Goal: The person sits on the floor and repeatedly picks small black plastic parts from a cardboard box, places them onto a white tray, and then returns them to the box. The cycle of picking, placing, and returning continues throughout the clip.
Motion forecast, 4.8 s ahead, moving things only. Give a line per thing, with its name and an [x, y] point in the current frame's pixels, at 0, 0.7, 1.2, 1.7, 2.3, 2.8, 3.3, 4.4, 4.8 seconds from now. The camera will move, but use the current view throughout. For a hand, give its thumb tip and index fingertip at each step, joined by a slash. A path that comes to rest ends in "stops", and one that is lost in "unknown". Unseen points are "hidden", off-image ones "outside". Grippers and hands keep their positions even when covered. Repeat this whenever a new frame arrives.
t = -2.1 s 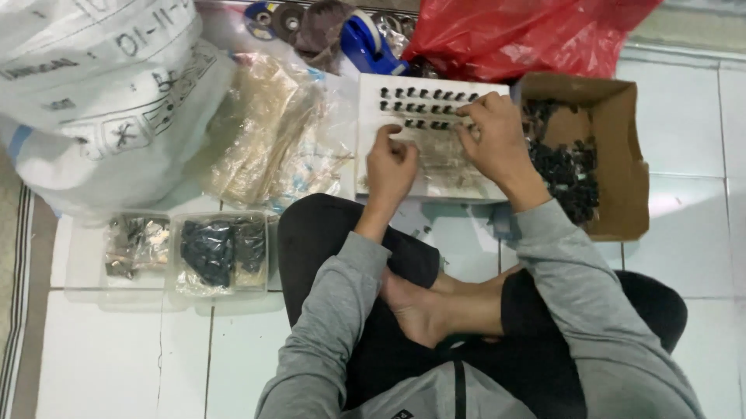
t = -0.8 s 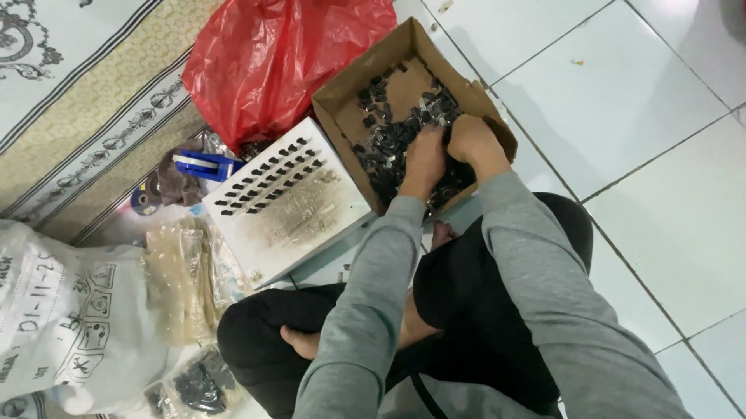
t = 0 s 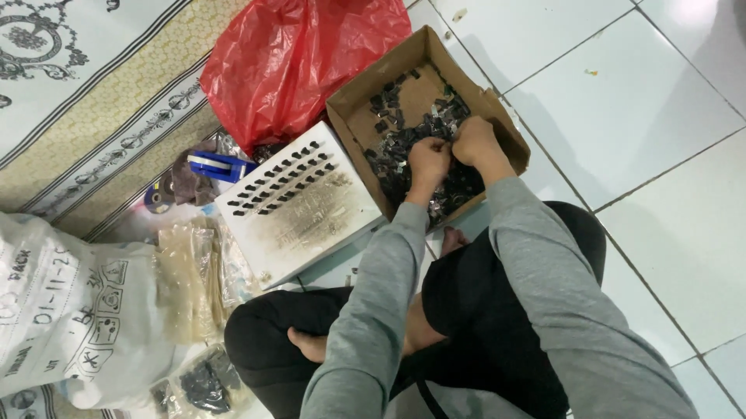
small black plastic part: hidden hidden [416, 141] [302, 227] [312, 229] [312, 228] [311, 225] [253, 213] [258, 211]
left hand: [447, 144]/[445, 143] [442, 154]/[444, 150] [341, 217]/[342, 207] [276, 251]/[281, 241] [286, 243]/[289, 237] [284, 244]/[287, 237] [282, 239]/[287, 233] [230, 258]/[221, 240] [226, 258]/[218, 238]
right hand: [458, 143]/[459, 140] [465, 140]/[462, 144] [404, 158]/[402, 151] [279, 243]/[278, 238] [282, 243]/[279, 241] [288, 243]/[282, 244] [282, 246]/[276, 240] [229, 234]/[214, 234] [237, 232]/[216, 231]

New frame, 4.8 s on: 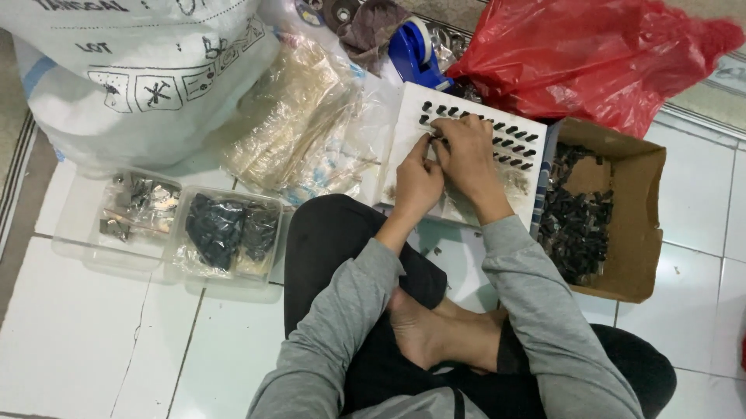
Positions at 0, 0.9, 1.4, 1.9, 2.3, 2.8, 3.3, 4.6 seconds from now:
left hand: [431, 160]/[427, 133] [529, 233]/[519, 236] [578, 223]/[586, 211] [571, 216]/[572, 212] [592, 215]/[584, 211] [576, 219]/[574, 219] [581, 219]/[579, 217] [444, 175]/[452, 174]
right hand: [437, 144]/[432, 126] [591, 237]/[590, 226] [582, 237]/[578, 224] [574, 227]/[567, 228] [600, 217]/[595, 214] [585, 222]/[576, 220] [594, 223]/[587, 226] [487, 184]/[482, 185]

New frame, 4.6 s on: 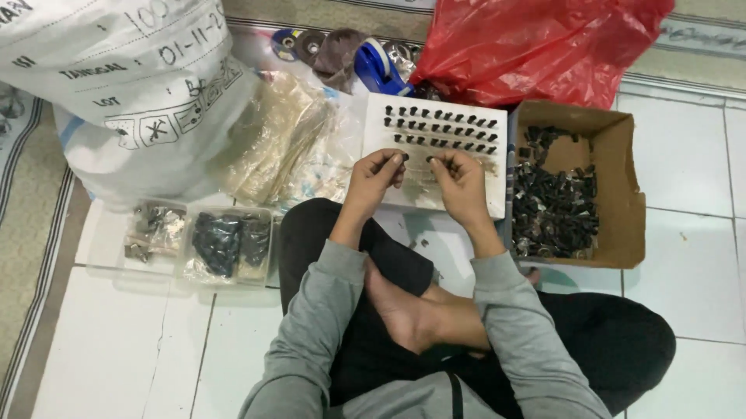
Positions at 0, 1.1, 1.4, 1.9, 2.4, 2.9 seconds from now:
small black plastic part: [429, 159] [398, 147] [379, 136] [386, 138] [387, 138] [380, 141]
left hand: [399, 157]/[407, 156] [395, 148]/[400, 141] [371, 137]/[376, 127] [376, 157]/[375, 137] [377, 158]/[375, 138] [373, 154]/[366, 135]
right hand: [436, 158]/[432, 160] [401, 149]/[398, 150] [385, 136]/[387, 132] [394, 140]/[393, 137] [394, 142]/[391, 134] [394, 154]/[394, 146]

